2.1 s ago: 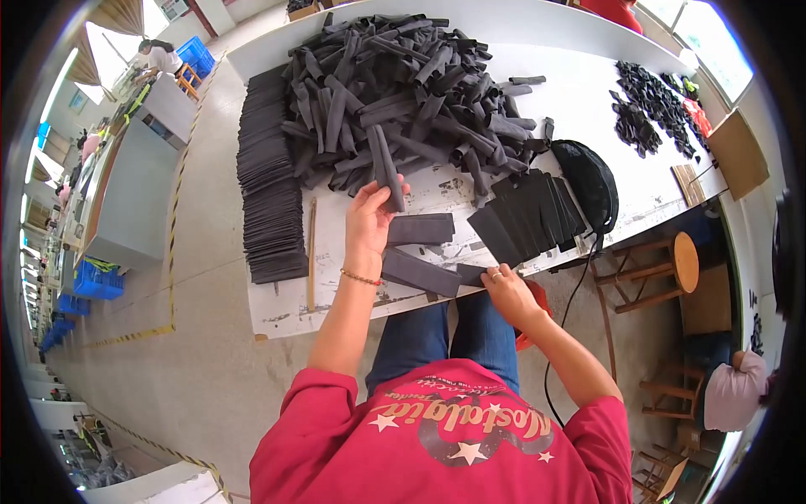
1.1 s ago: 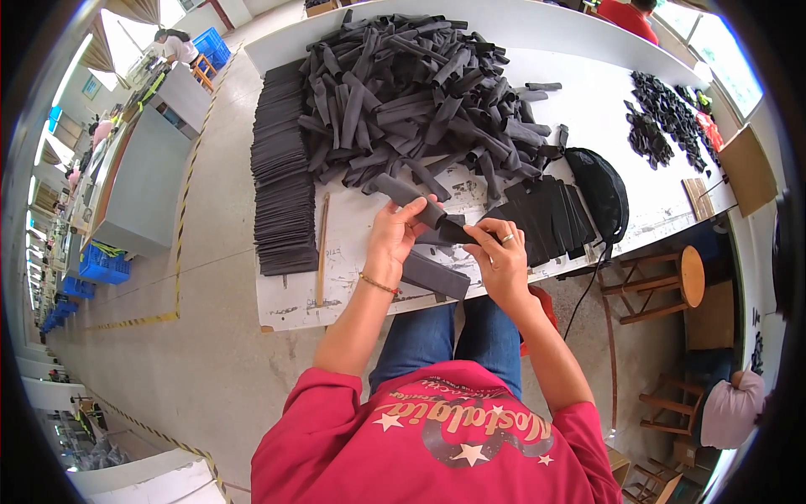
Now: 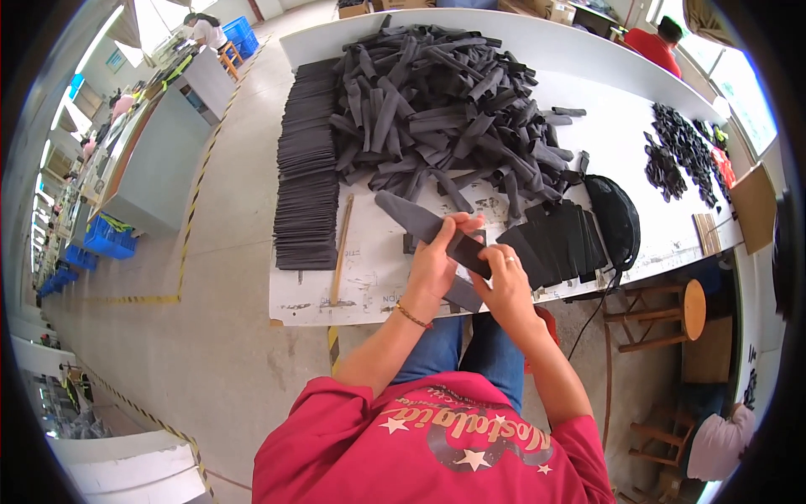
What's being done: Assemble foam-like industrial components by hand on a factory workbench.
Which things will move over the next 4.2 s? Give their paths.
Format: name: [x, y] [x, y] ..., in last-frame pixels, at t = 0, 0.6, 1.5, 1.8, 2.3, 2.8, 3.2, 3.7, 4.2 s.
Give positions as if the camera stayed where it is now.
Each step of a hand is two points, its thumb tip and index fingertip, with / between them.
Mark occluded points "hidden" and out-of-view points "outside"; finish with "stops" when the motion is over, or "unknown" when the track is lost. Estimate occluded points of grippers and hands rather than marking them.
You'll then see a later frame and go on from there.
dark gray fabric sleeve: [416, 219] [438, 240] [433, 242] [432, 239] [428, 238] [444, 242] [405, 230] [395, 230] [432, 252]
left hand: [454, 221]/[471, 221] [440, 218]/[456, 213] [440, 228]/[458, 221] [437, 225]/[454, 216] [430, 221]/[450, 212] [422, 218]/[440, 208] [381, 209]/[399, 197] [370, 212]/[388, 202] [405, 225]/[419, 218]
right hand: [476, 274]/[485, 256] [479, 274]/[485, 264] [474, 266]/[475, 262] [472, 267]/[476, 263] [466, 254]/[471, 257] [484, 242]/[482, 243] [494, 257]/[497, 249] [491, 267]/[496, 256] [468, 253]/[467, 253]

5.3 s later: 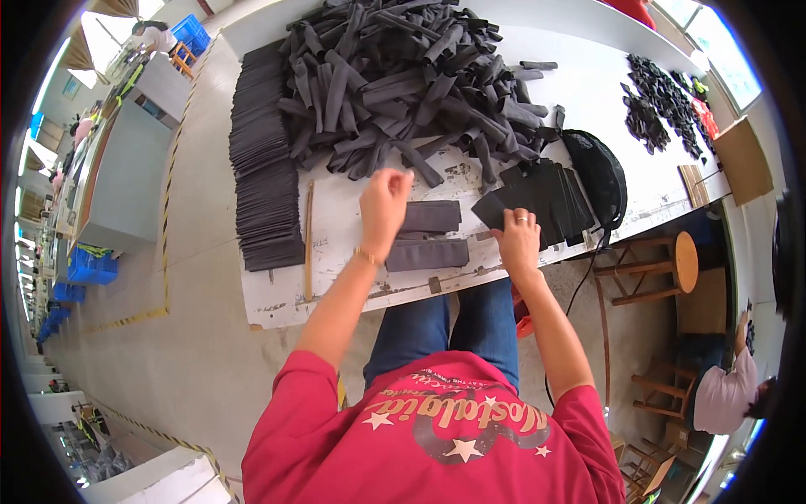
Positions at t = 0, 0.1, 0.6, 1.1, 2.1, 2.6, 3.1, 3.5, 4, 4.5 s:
dark gray fabric sleeve: [422, 165] [427, 170] [407, 162] [412, 174] [429, 189] [434, 197] [432, 197] [403, 200] [390, 195] [387, 203]
flat black insert strip: [491, 210] [492, 212] [493, 233] [512, 209] [474, 226] [476, 219] [473, 222] [461, 231] [447, 231] [448, 229]
flat black insert strip: hidden hidden [490, 250] [523, 288] stops
left hand: [421, 181]/[407, 184] [422, 158]/[406, 168] [405, 162]/[407, 160] [406, 166]/[405, 167] [431, 180]/[435, 181] [440, 192]/[443, 188] [440, 196]/[440, 190] [446, 205]/[446, 193] [421, 193]/[437, 191] [410, 194]/[431, 194]
right hand: [498, 229]/[508, 215] [497, 233]/[505, 220] [494, 281]/[498, 251] [517, 225]/[525, 210] [484, 239]/[486, 221] [481, 233]/[485, 213] [488, 236]/[486, 216] [457, 240]/[468, 210] [458, 252]/[463, 240] [462, 250]/[467, 238]

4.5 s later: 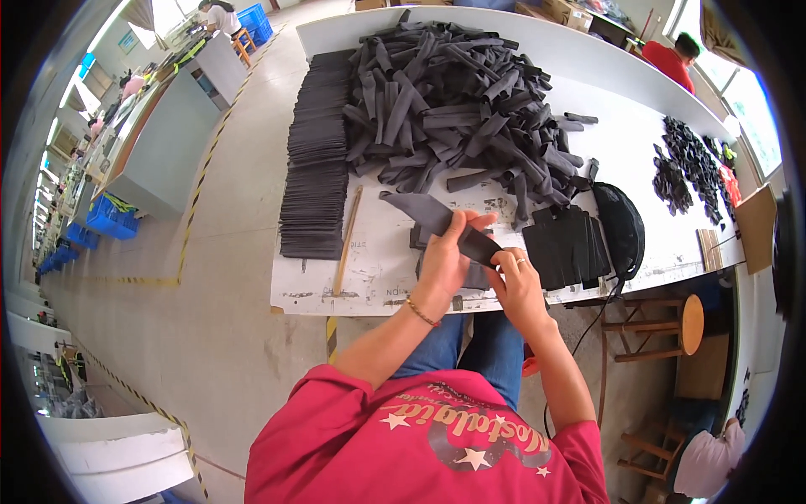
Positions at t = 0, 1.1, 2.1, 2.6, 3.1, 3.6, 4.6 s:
dark gray fabric sleeve: [431, 215] [442, 221] [446, 233] [462, 259] [463, 281] [457, 285] [462, 311]
left hand: [453, 211]/[470, 215] [454, 204]/[472, 206] [461, 226]/[486, 227] [477, 253]/[491, 258] [482, 285]/[490, 295] [475, 293]/[484, 302] [473, 318]/[481, 328]
right hand: [490, 270]/[496, 258] [494, 269]/[502, 262] [489, 271]/[493, 269] [490, 254]/[498, 230] [524, 246]/[535, 239] [541, 246]/[546, 240] [506, 298]/[504, 284]

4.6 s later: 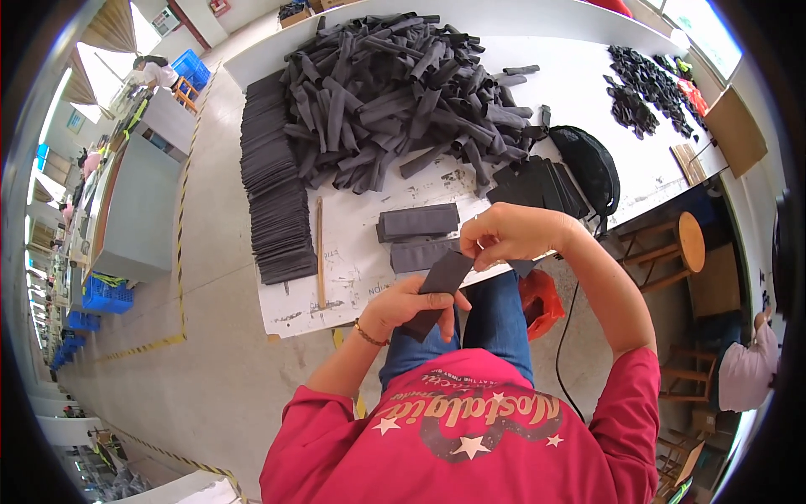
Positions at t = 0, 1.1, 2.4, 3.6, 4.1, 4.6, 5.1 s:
dark gray fabric sleeve: [437, 292] [375, 239] [378, 231] [390, 220] [408, 220] [399, 238] [421, 242]
left hand: [450, 296]/[463, 305] [375, 226]/[392, 219] [370, 218]/[389, 208] [400, 242]/[405, 244] [424, 254]/[431, 259] [397, 242]/[403, 247] [381, 237]/[386, 238]
right hand: [477, 268]/[472, 254] [428, 270]/[426, 263] [429, 248]/[436, 247] [434, 252]/[431, 231] [438, 242]/[434, 240] [432, 249]/[429, 249] [454, 242]/[452, 233]

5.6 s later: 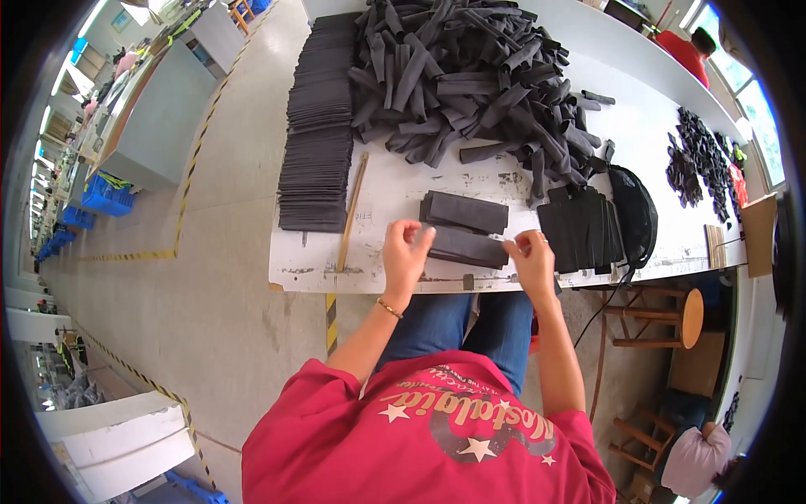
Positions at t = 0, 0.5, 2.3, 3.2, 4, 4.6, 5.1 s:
dark gray fabric sleeve: [463, 247] [478, 261] stops
flat black insert strip: [531, 260] [525, 256] [504, 235] [497, 256] [510, 242] hidden hidden
dark gray fabric sleeve: hidden [406, 141] [463, 198] [448, 207] [456, 206] [454, 211] [466, 215]
left hand: [431, 226]/[420, 228] [438, 144]/[432, 144] [467, 191]/[466, 193] [486, 209]/[504, 212] [461, 186]/[478, 180] [468, 198]/[486, 187] [422, 188]/[427, 184]
right hand: [507, 248]/[521, 242] [525, 283]/[532, 263] [511, 249]/[514, 235] [489, 262]/[501, 241] [504, 258]/[511, 247] [497, 252]/[503, 248] [510, 255]/[511, 250]

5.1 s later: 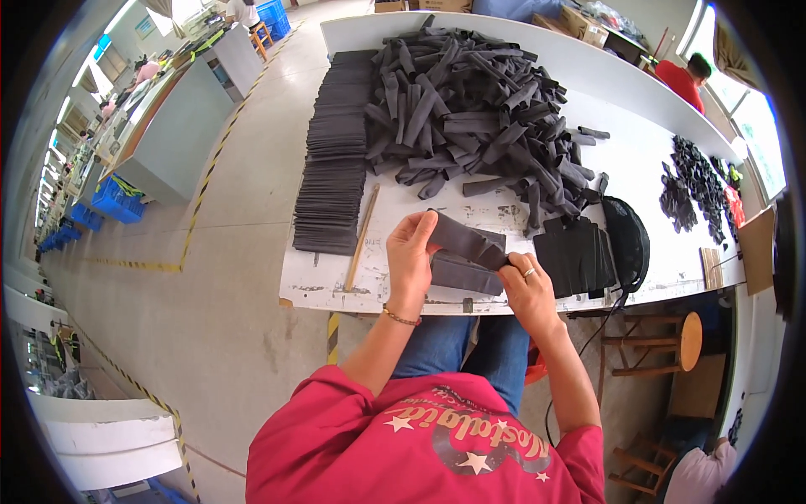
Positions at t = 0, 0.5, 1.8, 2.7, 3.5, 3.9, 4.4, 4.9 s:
dark gray fabric sleeve: [466, 241] [471, 250] [534, 242] [470, 253] [466, 276] [468, 276] [462, 277] [460, 281]
left hand: [428, 215]/[432, 212] [428, 222]/[439, 218] [373, 207]/[376, 198] [448, 235]/[454, 241] [444, 268]/[434, 257] [464, 284]/[465, 275] [446, 226]/[426, 211] [485, 191]/[480, 183]
right hand: [505, 277]/[506, 271] [517, 290]/[513, 279] [554, 247]/[549, 252] [502, 276]/[499, 270] [492, 278]/[499, 271] [490, 279]/[495, 269] [491, 247]/[511, 239] [529, 278]/[546, 261]

